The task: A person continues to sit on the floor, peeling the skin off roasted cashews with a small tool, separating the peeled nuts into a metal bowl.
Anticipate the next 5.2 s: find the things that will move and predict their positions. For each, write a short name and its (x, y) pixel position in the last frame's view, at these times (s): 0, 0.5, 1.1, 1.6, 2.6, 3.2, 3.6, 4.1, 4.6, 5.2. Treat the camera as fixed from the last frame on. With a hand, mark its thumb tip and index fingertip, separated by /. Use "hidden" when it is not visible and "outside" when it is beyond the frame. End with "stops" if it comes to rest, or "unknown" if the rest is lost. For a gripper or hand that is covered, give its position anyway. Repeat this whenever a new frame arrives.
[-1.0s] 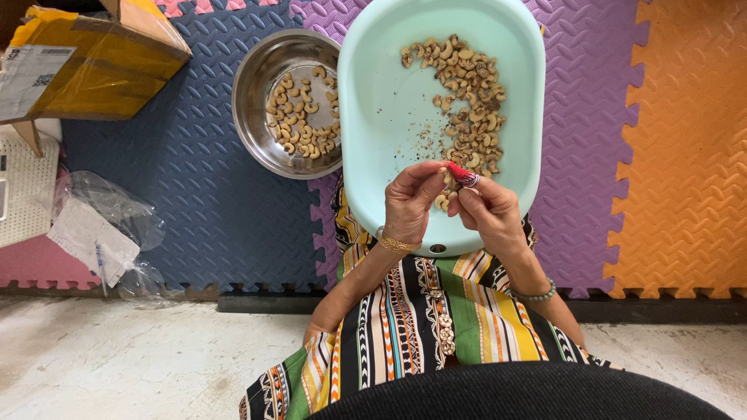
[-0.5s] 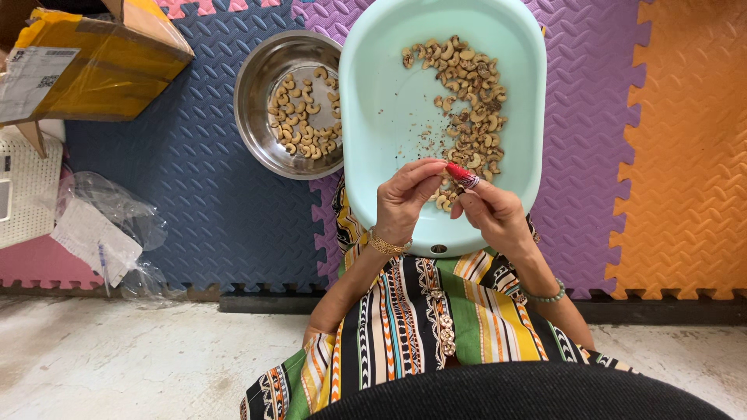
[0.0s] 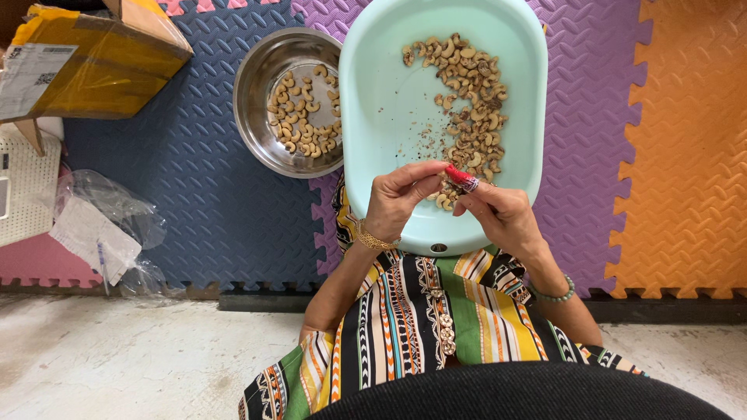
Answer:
left hand: (438, 180)/(442, 165) (441, 181)/(445, 165) (447, 191)/(445, 162) (444, 192)/(445, 161) (439, 196)/(442, 175) (438, 194)/(439, 171) (439, 190)/(439, 168) (430, 180)/(437, 165) (429, 173)/(434, 167) (432, 187)/(438, 164)
right hand: (462, 198)/(453, 180) (462, 194)/(454, 186) (467, 195)/(459, 176) (470, 200)/(460, 177) (467, 206)/(458, 182) (459, 197)/(453, 188) (467, 198)/(455, 196) (463, 200)/(449, 174) stops

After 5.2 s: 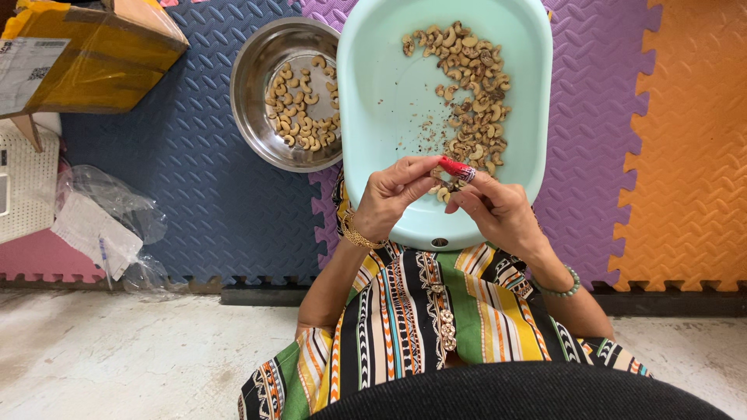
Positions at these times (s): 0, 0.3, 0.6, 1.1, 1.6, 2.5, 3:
right hand: (460, 195)/(451, 170) (459, 194)/(454, 169) (456, 189)/(449, 168) (448, 188)/(444, 171) (453, 190)/(448, 167) (452, 190)/(447, 181) (453, 190)/(444, 188)

